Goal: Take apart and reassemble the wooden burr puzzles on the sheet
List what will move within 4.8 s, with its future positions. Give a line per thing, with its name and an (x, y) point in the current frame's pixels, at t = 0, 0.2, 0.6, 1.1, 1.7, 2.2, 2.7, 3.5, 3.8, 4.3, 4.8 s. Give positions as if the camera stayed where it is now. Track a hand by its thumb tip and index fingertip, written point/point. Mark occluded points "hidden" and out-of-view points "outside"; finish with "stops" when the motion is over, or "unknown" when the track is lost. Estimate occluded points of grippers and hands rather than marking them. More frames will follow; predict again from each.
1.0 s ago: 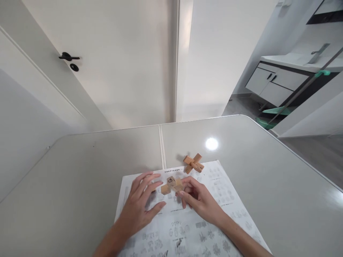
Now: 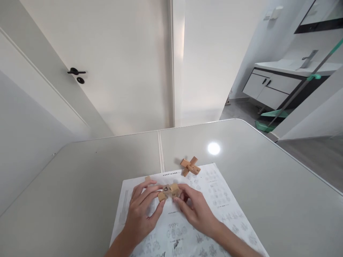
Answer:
light wooden notched bar marked 2: (170, 188) (162, 203) (165, 200) (171, 195) (163, 187) (153, 187) (151, 188) (139, 182) (139, 183) (139, 178) (139, 178)
light wooden notched bar marked 1: (163, 195) (166, 187) (137, 188) (141, 196) (142, 191) (143, 191) (139, 192) (129, 186) (129, 188) (131, 190) (131, 190)
light wooden notched bar marked 3: (148, 178) (148, 178) (148, 178) (148, 178) (150, 186) (151, 189) (147, 191) (135, 185) stops
flat brown wooden slat with side notch: (190, 166) (190, 166) (190, 166) (190, 166) (190, 166) (190, 166) (190, 166) (189, 166) (188, 165) (170, 191) (161, 196)
flat brown wooden slat with closed slot: (190, 166) (190, 166) (190, 166) (190, 166) (190, 166) (190, 166) (190, 166) (191, 165) (190, 165) (171, 190) (162, 194)
flat brown wooden slat with side notch: (191, 167) (191, 167) (191, 167) (191, 167) (191, 167) (191, 167) (191, 167) (189, 168) (189, 168) (168, 186) (161, 194)
left hand: (160, 197)/(164, 196) (160, 197)/(163, 195) (135, 196)/(133, 199) (138, 203)/(135, 212) (148, 200)/(145, 176) (150, 199)/(148, 179) (152, 197)/(150, 178) (142, 190)/(136, 174) (140, 192)/(135, 174) (147, 198)/(150, 190) (149, 202)/(149, 203)
right hand: (175, 199)/(171, 194) (173, 209)/(168, 203) (174, 207)/(174, 206) (177, 201)/(180, 204) (168, 193)/(172, 197) (159, 197)/(160, 196) (160, 196)/(157, 196) (193, 164)/(190, 177) (183, 168)/(186, 181) (158, 200)/(167, 223) (155, 206)/(163, 226)

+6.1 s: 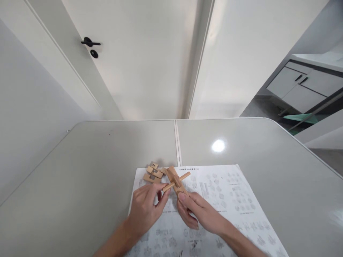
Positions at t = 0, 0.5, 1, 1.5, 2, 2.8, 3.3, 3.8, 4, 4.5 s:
flat brown wooden slat with side notch: (175, 178) (175, 176) (174, 178) (178, 199) (173, 192) (168, 197) (173, 198) (168, 201) (158, 195) (158, 195)
flat brown wooden slat with closed slot: (176, 181) (175, 181) (176, 183) (173, 205) (170, 196) (177, 177) (186, 167) (180, 175) (177, 183) (171, 205)
flat brown wooden slat with side notch: (176, 184) (176, 183) (176, 184) (173, 204) (175, 197) (178, 181) (188, 169) (183, 176) (179, 184) (175, 203)
left hand: (166, 189)/(164, 192) (166, 189)/(165, 191) (166, 193)/(165, 201) (174, 249)/(178, 182) (176, 224)/(172, 177) (172, 198)/(170, 202) (176, 199)/(176, 196) (169, 195)/(170, 198) (169, 199)/(165, 187) (174, 238)/(174, 184)
right hand: (177, 194)/(188, 219) (180, 192)/(187, 214) (181, 191)/(189, 216) (184, 211)/(195, 234) (183, 198)/(193, 223) (188, 183)/(199, 209) (197, 174)/(198, 194) (191, 180)/(200, 209) (188, 187)/(200, 215) (183, 203)/(200, 228)

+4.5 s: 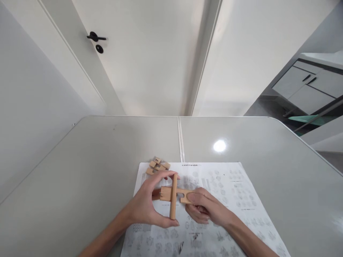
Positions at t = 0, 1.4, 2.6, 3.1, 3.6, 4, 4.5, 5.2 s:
light wooden notched bar marked 2: (162, 162) (162, 162) (162, 162) (162, 162) (162, 162) (162, 162) (166, 163) (227, 174)
light wooden notched bar marked 1: (152, 171) (152, 171) (152, 171) (156, 173) (158, 173) (155, 172) (156, 172) (219, 186)
light wooden notched bar marked 3: (158, 166) (158, 166) (158, 166) (158, 166) (158, 166) (158, 166) (164, 168) (243, 184)
flat brown wooden slat with closed slot: (174, 196) (175, 205) (164, 190) stops
flat brown wooden slat with side notch: (177, 195) (190, 169) (178, 198) (169, 208) (170, 205) (171, 203) (173, 200) (173, 200)
left hand: (177, 226)/(177, 176) (167, 222)/(187, 207) (168, 188)/(168, 191) (157, 169)/(155, 174) (155, 167)/(153, 170) (155, 167)/(155, 162) (152, 175)/(165, 162) (208, 186)/(224, 169)
right hand: (186, 195)/(202, 218) (197, 173)/(198, 194) (183, 189)/(183, 192) (175, 206)/(175, 203) (175, 206)/(175, 196) (174, 207)/(174, 188) (188, 196)/(184, 187) (226, 160)/(206, 166)

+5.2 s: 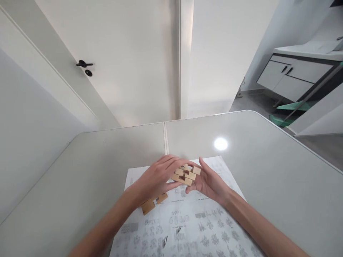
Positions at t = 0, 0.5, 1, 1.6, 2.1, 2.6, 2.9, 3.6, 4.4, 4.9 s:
light wooden notched bar marked 2: (192, 168) (187, 167) (185, 161) (183, 170) (182, 167) (182, 165) (182, 165) (182, 165) hidden hidden
light wooden notched bar marked 1: (182, 179) (178, 176) (173, 175) (175, 179) (172, 169) (174, 170) (173, 171) (179, 184) (179, 185) (182, 189)
light wooden notched bar marked 3: (186, 173) (183, 171) (173, 166) (176, 168) (185, 164) (190, 159) (187, 157) (174, 174) (175, 181) (175, 182)
left hand: (183, 183)/(193, 165) (180, 168)/(182, 164) (169, 164)/(172, 164) (174, 168)/(175, 167) (168, 165)/(172, 162) (169, 165)/(174, 160) (168, 165)/(174, 159) (172, 170)/(177, 162) (174, 173)/(179, 163) (176, 177)/(180, 164)
right hand: (196, 157)/(181, 165) (190, 162)/(177, 166) (190, 162)/(183, 167) (185, 170)/(180, 177) (186, 169)/(186, 172) (191, 163)/(189, 164) (193, 160)/(186, 161) (184, 178)/(177, 174) (184, 183)/(182, 180) (182, 182)/(181, 179)

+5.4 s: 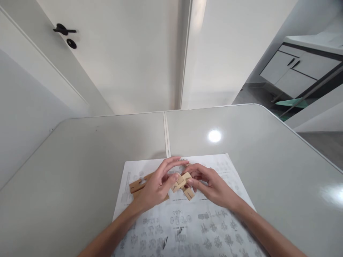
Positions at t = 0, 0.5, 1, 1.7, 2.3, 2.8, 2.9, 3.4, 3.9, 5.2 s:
light wooden notched bar marked 2: hidden hidden (192, 168) (191, 173) (191, 172) (190, 174) (190, 174) (190, 171) (190, 171) (189, 176)
light wooden notched bar marked 1: (186, 189) (184, 178) (176, 166) (179, 171) (181, 174) (182, 176) (182, 176) (182, 175) (182, 176) (183, 179)
light wooden notched bar marked 3: (182, 182) (183, 172) (175, 163) (177, 166) (178, 168) (178, 170) (179, 171) (178, 170) (179, 170) (180, 173)
left hand: (179, 173)/(184, 160) (192, 196)/(187, 164) (183, 176)/(177, 157) (185, 181)/(180, 158) (184, 185)/(183, 161) (184, 185)/(184, 162) (184, 184)/(184, 163) (183, 184)/(184, 162) (183, 184)/(184, 162) (188, 186)/(189, 164)
right hand: (188, 179)/(184, 177) (190, 172)/(189, 169) (198, 162)/(197, 160) (190, 173)/(190, 174) (190, 175)/(193, 171) (189, 176)/(191, 172) (190, 176)/(191, 172) (189, 175)/(191, 172) (190, 173)/(190, 171) (189, 180)/(187, 176)

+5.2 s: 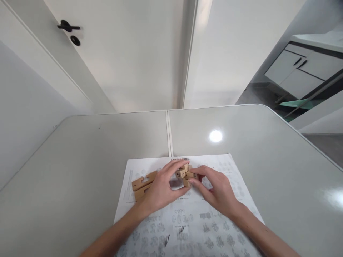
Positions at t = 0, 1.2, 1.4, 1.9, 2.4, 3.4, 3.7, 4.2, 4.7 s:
light wooden notched bar marked 2: (192, 176) (190, 175) (190, 175) (191, 177) (192, 178) (224, 167) (225, 165) (215, 169) (215, 169)
light wooden notched bar marked 1: (186, 178) (186, 177) (186, 178) (187, 179) (187, 179) (223, 168) (224, 166) (215, 170) (215, 170)
light wooden notched bar marked 3: (182, 172) (181, 172) (181, 175) (182, 178) (182, 179) (220, 169) (221, 165) (215, 171) (215, 171)
left hand: (190, 185)/(191, 163) (190, 190)/(190, 162) (190, 192)/(191, 163) (190, 192)/(191, 163) (190, 193)/(192, 163) (147, 178)/(143, 176) (144, 178)/(136, 186) (136, 175)/(129, 187) (135, 172)/(139, 179)
right hand: (192, 179)/(190, 175) (194, 169)/(190, 171) (194, 169)/(194, 176) (194, 168)/(193, 176) (194, 169)/(191, 173) (232, 163)/(230, 165) (234, 161)/(232, 164) (184, 204)/(178, 202) (161, 207)/(160, 196)

